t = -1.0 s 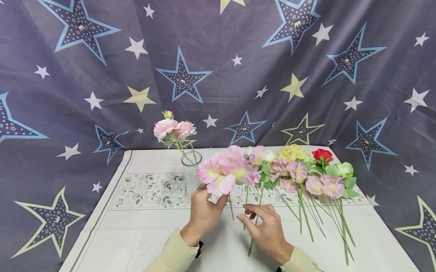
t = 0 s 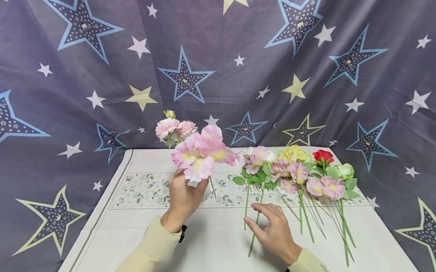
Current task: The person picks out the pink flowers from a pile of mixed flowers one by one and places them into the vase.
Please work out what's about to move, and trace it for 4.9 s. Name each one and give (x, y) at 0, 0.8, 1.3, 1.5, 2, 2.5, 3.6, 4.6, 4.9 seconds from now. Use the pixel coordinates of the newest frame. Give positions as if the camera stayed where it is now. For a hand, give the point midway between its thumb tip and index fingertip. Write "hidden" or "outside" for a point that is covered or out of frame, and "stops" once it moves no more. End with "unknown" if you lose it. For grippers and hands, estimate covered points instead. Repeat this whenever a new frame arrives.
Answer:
pink and yellow iris flower: (203, 153) (184, 137) (171, 130) (166, 127) (169, 125) (186, 131) (203, 151) stops
left hand: (201, 168) (185, 153) (177, 143) (174, 139) (172, 138) (183, 151) (186, 161) (192, 181) (200, 185)

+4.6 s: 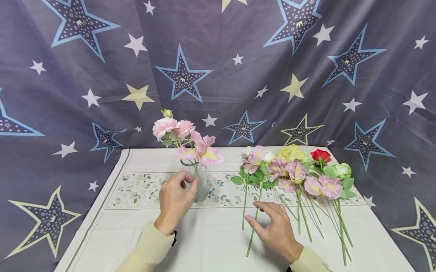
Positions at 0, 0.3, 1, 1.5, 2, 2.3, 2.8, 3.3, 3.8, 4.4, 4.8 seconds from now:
left hand: (190, 181) (198, 186) (214, 196) (218, 199) (218, 202) stops
right hand: (244, 209) (245, 208) (247, 206) (250, 203) (255, 196) (258, 191) (268, 185) (273, 192) (279, 192) (281, 189) (275, 196)

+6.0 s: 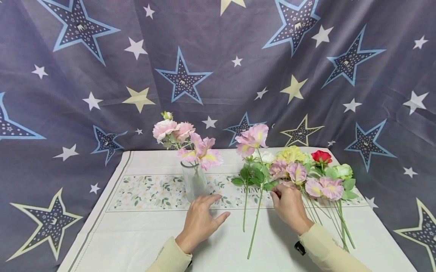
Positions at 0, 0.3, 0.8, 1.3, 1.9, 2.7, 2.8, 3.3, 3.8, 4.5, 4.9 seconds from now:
pink and yellow iris flower: (253, 140) (254, 137) (258, 136) (257, 143) (251, 149) (239, 158) (237, 159) (232, 162) (228, 164) (211, 158) (196, 150)
left hand: (221, 204) (221, 203) (224, 202) (227, 199) (232, 194) (238, 189) (238, 188) (237, 187) (233, 186) (218, 180) (203, 175)
right hand: (265, 192) (263, 192) (260, 194) (255, 200) (249, 207) (242, 213) (242, 214) (240, 215) (241, 210) (250, 203) (250, 200)

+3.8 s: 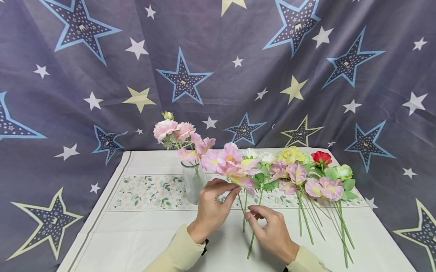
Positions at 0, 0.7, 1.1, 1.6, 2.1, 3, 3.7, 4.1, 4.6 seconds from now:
pink and yellow iris flower: (229, 164) (212, 158) (196, 150) (178, 139) (154, 129) (131, 120) (159, 130) (172, 138) (181, 141)
left hand: (234, 186) (218, 180) (203, 174) (189, 164) (174, 153) (161, 140) (173, 149) (180, 154) (184, 160)
right hand: (241, 210) (250, 203) stops

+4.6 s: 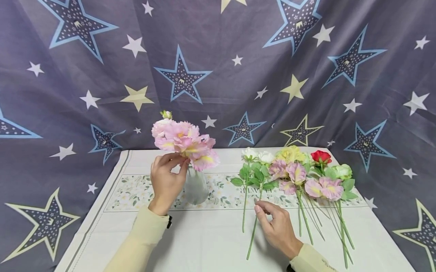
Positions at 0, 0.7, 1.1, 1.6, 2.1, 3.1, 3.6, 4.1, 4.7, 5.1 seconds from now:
pink and yellow iris flower: (180, 141) (178, 151) stops
left hand: (183, 160) (180, 166) (180, 169) (190, 179) (199, 187) (215, 199) (217, 202) (220, 205) stops
right hand: (250, 203) (250, 203) (251, 203) (251, 202) (254, 201) (258, 200) (265, 199) (272, 195) (284, 192) (297, 197)

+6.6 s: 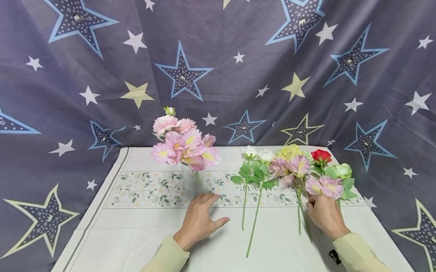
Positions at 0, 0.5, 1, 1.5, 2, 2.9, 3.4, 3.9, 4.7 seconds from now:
pink and yellow iris flower: (296, 168) (295, 158) (292, 155) (285, 155) (277, 158) (260, 168) (253, 171) (247, 172) (243, 174)
left hand: (220, 206) (221, 206) (222, 205) (224, 205) (225, 204) (231, 201) (234, 197) stops
right hand: (302, 205) (295, 194) (286, 191) (276, 191) (266, 194) (249, 202) (242, 206) (237, 208) (234, 210)

